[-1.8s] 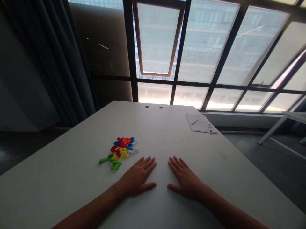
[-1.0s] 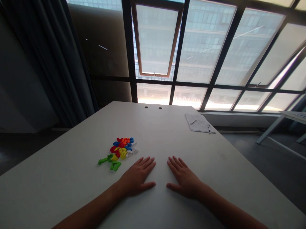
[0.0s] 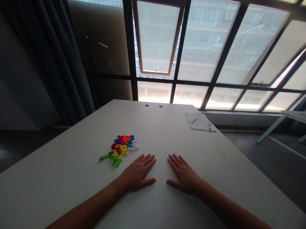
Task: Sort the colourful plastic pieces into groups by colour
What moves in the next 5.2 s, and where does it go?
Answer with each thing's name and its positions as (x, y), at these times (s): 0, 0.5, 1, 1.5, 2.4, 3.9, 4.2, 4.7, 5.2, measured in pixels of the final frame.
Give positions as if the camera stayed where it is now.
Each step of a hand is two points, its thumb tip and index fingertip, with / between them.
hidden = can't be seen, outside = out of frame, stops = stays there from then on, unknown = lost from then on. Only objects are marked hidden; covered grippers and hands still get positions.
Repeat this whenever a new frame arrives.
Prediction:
pile of colourful plastic pieces: (120, 148) (120, 148) (120, 148) (121, 148) (125, 151) (159, 178) (156, 176) stops
white plastic piece: hidden hidden hidden hidden hidden (174, 170) (180, 166) (185, 146) (188, 142)
blue plastic piece: (132, 137) (132, 137) (132, 137) hidden hidden (172, 163) stops
left hand: (155, 181)/(158, 160) (155, 181)/(158, 160) (155, 182)/(158, 160) (138, 153)/(139, 139) (131, 149)/(134, 137) (167, 170)/(170, 157) (139, 150)/(135, 154) stops

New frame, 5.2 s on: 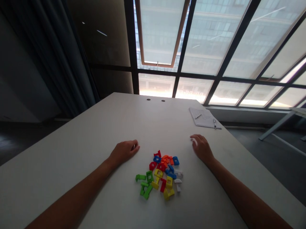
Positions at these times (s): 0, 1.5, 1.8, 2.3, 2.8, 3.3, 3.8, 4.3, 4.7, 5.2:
white plastic piece: (179, 175) (196, 138) stops
white plastic piece: (178, 184) (178, 184) (178, 184) (178, 184) (178, 184) (190, 175) (196, 144) stops
right hand: (193, 142)/(189, 139) (198, 140)/(197, 139) (196, 141)/(195, 134) (194, 142)/(192, 137) (178, 175)/(179, 176) (192, 174)/(189, 172) (199, 142)/(198, 143) (197, 141)/(197, 141) (191, 145)/(189, 143) (178, 161)/(176, 161)

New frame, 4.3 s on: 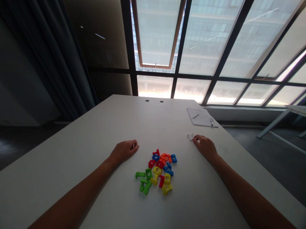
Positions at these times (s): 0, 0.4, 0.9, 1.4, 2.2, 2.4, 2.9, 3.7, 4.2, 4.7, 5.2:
blue plastic piece: (174, 158) (174, 158) (174, 153) (175, 140) (185, 121) stops
blue plastic piece: (168, 166) (168, 166) (168, 166) (168, 166) (168, 166) (168, 166) (168, 166) (171, 168) (177, 143) (180, 124) (183, 121)
right hand: (194, 139)/(194, 139) (188, 143)/(186, 142) (175, 159)/(174, 159) (178, 150)/(176, 143) (173, 124)/(181, 123) (174, 122)/(183, 120) (175, 134)/(175, 133) (180, 170)/(173, 170) (182, 152)/(177, 145) (181, 130)/(180, 130) (186, 128)/(184, 126)

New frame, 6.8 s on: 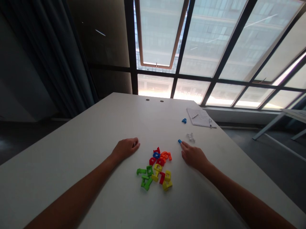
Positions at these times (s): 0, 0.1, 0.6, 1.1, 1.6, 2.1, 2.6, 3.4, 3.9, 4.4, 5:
blue plastic piece: (180, 141) (179, 138) (181, 124) (181, 121) stops
red plastic piece: (157, 150) (157, 150) (157, 150) (157, 150) (157, 150) (156, 151) (161, 147) (162, 143) stops
right hand: (183, 151)/(180, 144) (181, 145)/(180, 141) (185, 128)/(182, 127) (185, 124)/(182, 123) (175, 131)/(171, 130) (163, 153)/(154, 153) (169, 149)/(164, 149) (170, 148)/(164, 146) (160, 158)/(156, 157) (160, 158)/(154, 156) (162, 152)/(159, 152)

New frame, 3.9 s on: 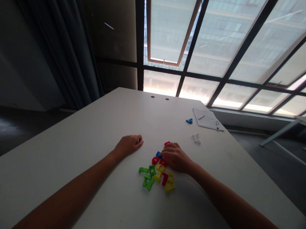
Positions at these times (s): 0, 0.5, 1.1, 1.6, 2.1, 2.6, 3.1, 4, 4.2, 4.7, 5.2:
blue plastic piece with square hole: (159, 155) (159, 154) (163, 152) (159, 153) (159, 143) (166, 138) (188, 126) (192, 123) stops
red plastic piece: (167, 144) (167, 144) (167, 144) (167, 144) (167, 144) (167, 144) (167, 144) (167, 144) (167, 144) (178, 138) (178, 124)
right hand: (164, 158)/(159, 157) (163, 159)/(158, 156) (166, 152)/(163, 152) (166, 153)/(162, 152) (161, 154)/(160, 145) (166, 144)/(166, 139) (183, 128)/(187, 127) (179, 144)/(174, 143) (177, 149)/(171, 150) (178, 146)/(173, 143) (173, 132)/(176, 127)

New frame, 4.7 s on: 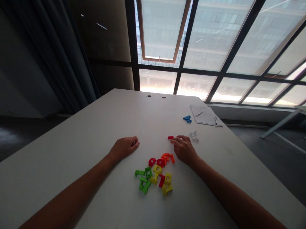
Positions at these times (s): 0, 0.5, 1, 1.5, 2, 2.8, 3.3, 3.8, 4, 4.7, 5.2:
red plastic piece: (171, 138) (173, 123) (175, 116) (166, 115) stops
red plastic piece with square hole: (161, 163) (161, 163) (161, 163) (161, 163) (161, 163) (161, 163) (161, 163) (157, 163) (156, 161) (156, 164) (166, 136)
left hand: (138, 143)/(135, 145) (138, 143)/(135, 145) (138, 143)/(135, 145) (138, 143)/(135, 145) (138, 143)/(135, 145) (138, 143)/(135, 145) (143, 152)/(142, 153) (146, 156)/(147, 156) stops
right hand: (176, 145)/(170, 142) (170, 131)/(173, 125) (172, 120)/(176, 118) (167, 121)/(167, 117) (163, 121)/(165, 114) (170, 146)/(166, 143) (168, 161)/(163, 162) (164, 171)/(159, 171) (165, 170)/(161, 170) (161, 173)/(155, 168) (167, 142)/(164, 137)

